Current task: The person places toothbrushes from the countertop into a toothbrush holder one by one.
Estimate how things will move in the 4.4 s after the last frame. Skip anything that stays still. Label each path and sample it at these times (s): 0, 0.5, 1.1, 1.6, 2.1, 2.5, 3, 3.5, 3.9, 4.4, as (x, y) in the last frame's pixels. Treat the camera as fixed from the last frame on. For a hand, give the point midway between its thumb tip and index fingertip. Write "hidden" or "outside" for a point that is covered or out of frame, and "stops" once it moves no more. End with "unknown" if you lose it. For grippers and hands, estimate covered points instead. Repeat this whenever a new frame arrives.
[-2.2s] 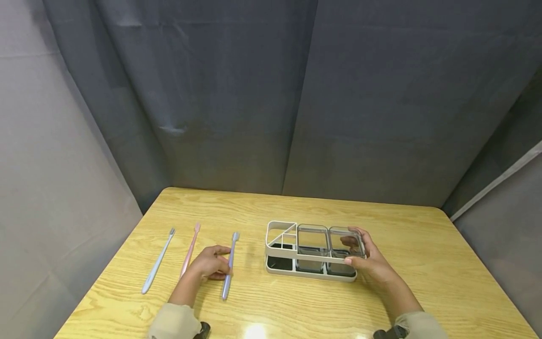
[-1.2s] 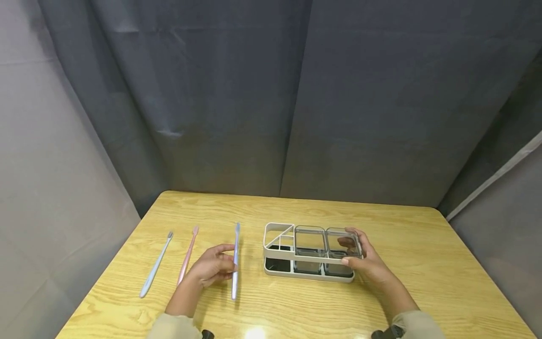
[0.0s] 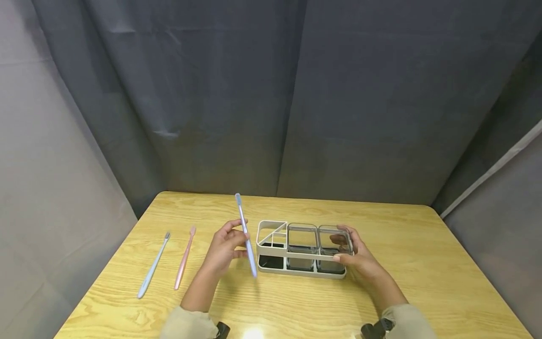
lavender toothbrush: (246, 235) (253, 224) (252, 214) (258, 214) (266, 223) (271, 227) (275, 234) (276, 239) (276, 238) (276, 234)
left hand: (258, 227) (264, 216) (261, 208) (266, 208) (276, 218) (280, 222) (283, 228) (283, 228) (283, 228) (265, 232)

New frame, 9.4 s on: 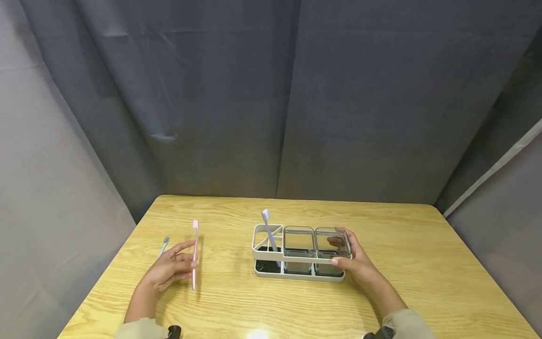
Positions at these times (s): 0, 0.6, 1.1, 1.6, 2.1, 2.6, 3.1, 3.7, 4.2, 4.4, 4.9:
pink toothbrush: (195, 255) (202, 248) (211, 243) (214, 239) (217, 228) (234, 221) (250, 222) (262, 229) (268, 234) (269, 238) (270, 241)
left hand: (205, 250) (217, 245) (224, 241) (225, 233) (227, 222) (245, 217) (259, 217) (272, 225) (276, 228) (276, 232) (277, 234)

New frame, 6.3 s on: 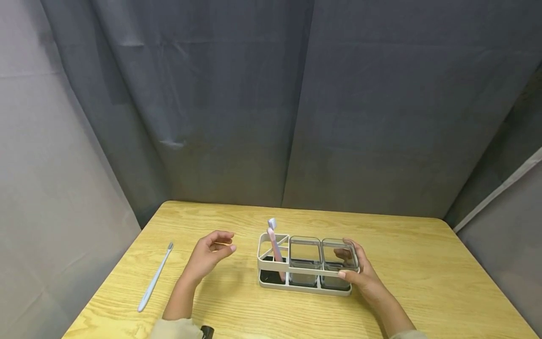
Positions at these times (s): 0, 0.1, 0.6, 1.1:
left hand: (244, 240) (241, 241) (229, 249) (217, 251)

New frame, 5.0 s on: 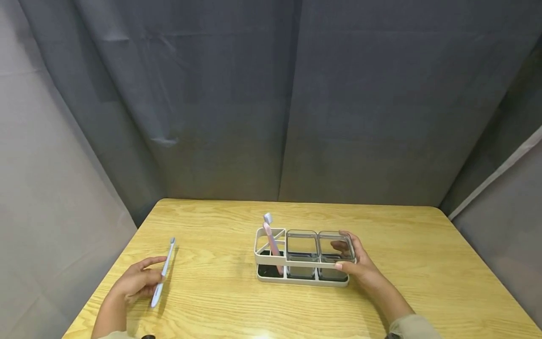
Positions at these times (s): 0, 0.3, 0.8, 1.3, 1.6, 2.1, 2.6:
light blue toothbrush: (164, 272) (168, 272) (178, 262) (191, 257) (199, 253) (210, 248) (221, 246)
left hand: (177, 266) (180, 264) (190, 254) (202, 251) (209, 248) (220, 244) (232, 241)

